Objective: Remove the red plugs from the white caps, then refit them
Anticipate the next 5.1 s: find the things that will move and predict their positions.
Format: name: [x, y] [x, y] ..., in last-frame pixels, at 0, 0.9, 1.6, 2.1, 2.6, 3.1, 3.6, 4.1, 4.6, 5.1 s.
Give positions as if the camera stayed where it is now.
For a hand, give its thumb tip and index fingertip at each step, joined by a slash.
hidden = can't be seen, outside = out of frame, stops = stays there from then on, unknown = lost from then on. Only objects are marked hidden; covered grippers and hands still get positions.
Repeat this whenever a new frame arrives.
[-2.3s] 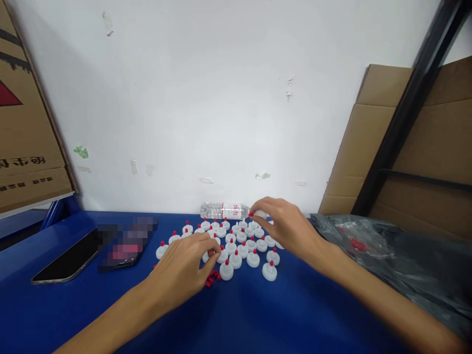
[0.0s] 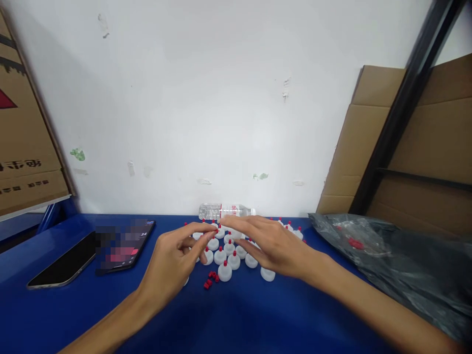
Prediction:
white cap with red plug: [235, 233] [232, 240] [232, 245] [257, 211] [259, 223] hidden hidden hidden hidden hidden
white cap with red plug: hidden hidden hidden hidden hidden hidden [259, 231] [255, 211] [234, 247] [234, 252]
small red plug: [218, 229] [218, 237] [218, 241] [256, 203] [257, 216] hidden hidden hidden hidden hidden
left hand: [215, 235]/[216, 231] [215, 236]/[219, 234] [210, 243]/[216, 258] [214, 258]/[212, 274] [208, 269]/[206, 282] [209, 272]/[211, 281] [211, 263]/[213, 270] [213, 249]/[218, 253] [219, 251]/[225, 252] [219, 248]/[226, 252]
right hand: [242, 242]/[219, 223] [252, 245]/[218, 232] [243, 251]/[209, 248] [257, 214]/[250, 210] [258, 224]/[255, 224] [257, 223]/[255, 228] [257, 231]/[257, 232] [256, 213]/[254, 212] [227, 263]/[229, 241] [225, 276]/[225, 241]

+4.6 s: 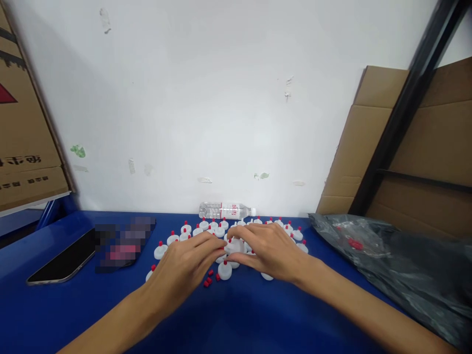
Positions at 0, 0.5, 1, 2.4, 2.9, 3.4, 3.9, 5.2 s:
white cap with red plug: hidden hidden hidden [256, 232] [248, 226] [233, 249] [235, 247] [239, 235]
left hand: [220, 249]/[226, 250] [220, 246]/[226, 250] [221, 244]/[218, 264] [213, 260]/[213, 266] [213, 250]/[218, 251] [217, 246]/[224, 241] [219, 249]/[227, 250] [219, 254]/[221, 256]
right hand: [228, 261]/[230, 239] [226, 274]/[226, 239] [231, 260]/[237, 258] [254, 226]/[255, 228] [245, 228]/[241, 230] [234, 257]/[221, 246] [230, 260]/[224, 242] [241, 238]/[232, 241]

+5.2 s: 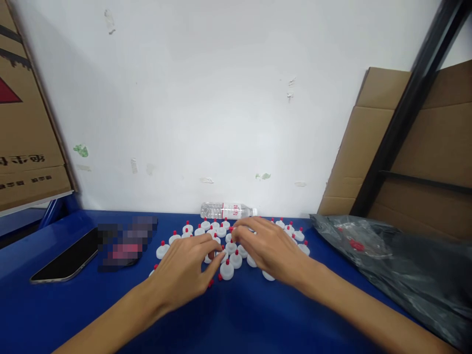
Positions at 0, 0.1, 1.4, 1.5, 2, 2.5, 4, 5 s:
white cap with red plug: [242, 235] [248, 225] hidden hidden hidden hidden hidden hidden
white cap with red plug: hidden hidden hidden hidden [256, 218] [237, 246] [241, 236] hidden
small red plug: hidden hidden [224, 255] [224, 254] [225, 247] [225, 239] [230, 238] hidden
left hand: [222, 254]/[223, 256] [223, 265]/[221, 268] [222, 257]/[221, 261] [221, 257]/[223, 260] [221, 251]/[231, 246] [220, 243]/[223, 241] [219, 250]/[218, 256] [208, 280]/[210, 287]
right hand: [244, 238]/[234, 240] [247, 226]/[242, 226] [254, 219]/[253, 224] [255, 221]/[252, 220] [254, 218]/[252, 215] [235, 250]/[225, 238] [242, 240]/[231, 238] [254, 217]/[253, 227]

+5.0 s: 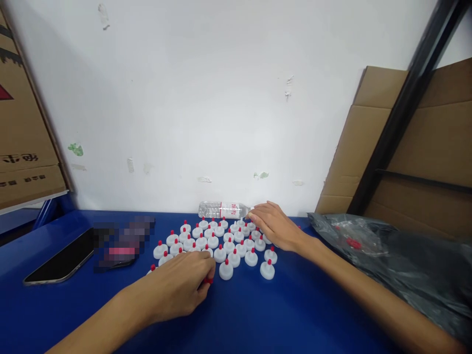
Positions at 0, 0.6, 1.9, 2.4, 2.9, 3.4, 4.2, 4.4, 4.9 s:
white cap with red plug: hidden [242, 232] [248, 266] [249, 263] [248, 271] [263, 248] [290, 261] stops
small red plug: [209, 280] [215, 280] hidden hidden [234, 268] hidden hidden hidden hidden
left hand: [205, 280]/[207, 287] [209, 281]/[215, 285] [225, 264]/[236, 267] [227, 264]/[244, 262] [229, 269]/[235, 276] [220, 274]/[220, 275] [210, 274]/[212, 280] [212, 267]/[215, 274] [215, 248]/[222, 252]
right hand: [252, 217]/[251, 226] [240, 233]/[238, 236] [246, 277]/[235, 254] [248, 278]/[245, 254] [248, 288]/[246, 274] [262, 249]/[252, 245] [266, 227]/[263, 229] [235, 229]/[233, 230] [228, 228]/[231, 221]

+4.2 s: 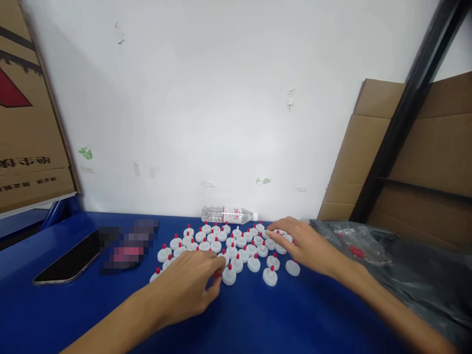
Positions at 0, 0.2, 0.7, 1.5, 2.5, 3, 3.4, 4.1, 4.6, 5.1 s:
white cap with red plug: [270, 276] [270, 276] [270, 276] [270, 276] [270, 276] [270, 276] [270, 276] [270, 276] [271, 286] [273, 291]
white cap with red plug: [229, 275] [229, 275] [229, 275] [229, 275] [229, 275] [229, 275] [229, 275] [229, 275] [227, 279] [224, 284]
white cap with red plug: [254, 264] [254, 264] [254, 264] [254, 264] [254, 264] [254, 264] [254, 264] [254, 264] [252, 271] [252, 278]
white cap with red plug: [293, 267] [293, 267] [293, 267] [293, 267] [293, 267] [293, 267] [293, 267] [293, 267] [293, 279] [290, 284]
white cap with red plug: [237, 233] [238, 231] [239, 226] [245, 264] [277, 246] [290, 246] hidden hidden hidden hidden
white cap with red plug: hidden hidden hidden hidden hidden hidden [163, 296] [165, 303] [165, 310] [163, 315]
white cap with red plug: hidden hidden hidden hidden hidden hidden [183, 279] [183, 279] [186, 283] [188, 286]
small red plug: [221, 274] [219, 268] [224, 266] [234, 261] hidden hidden hidden hidden hidden hidden
left hand: [214, 277]/[216, 283] [216, 271]/[219, 277] [219, 252]/[226, 256] [235, 265]/[238, 269] [224, 265]/[232, 269] [225, 268]/[233, 271] [202, 229]/[208, 223] [198, 226]/[203, 219] [190, 223]/[199, 214] [190, 220]/[198, 212]
right hand: [269, 232]/[266, 234] [238, 233]/[236, 235] [232, 233]/[235, 226] [249, 280]/[246, 264] [269, 252]/[265, 250] [285, 240]/[301, 258] [278, 249]/[287, 264] [283, 222]/[270, 224] [273, 228]/[260, 227] [281, 222]/[266, 224]

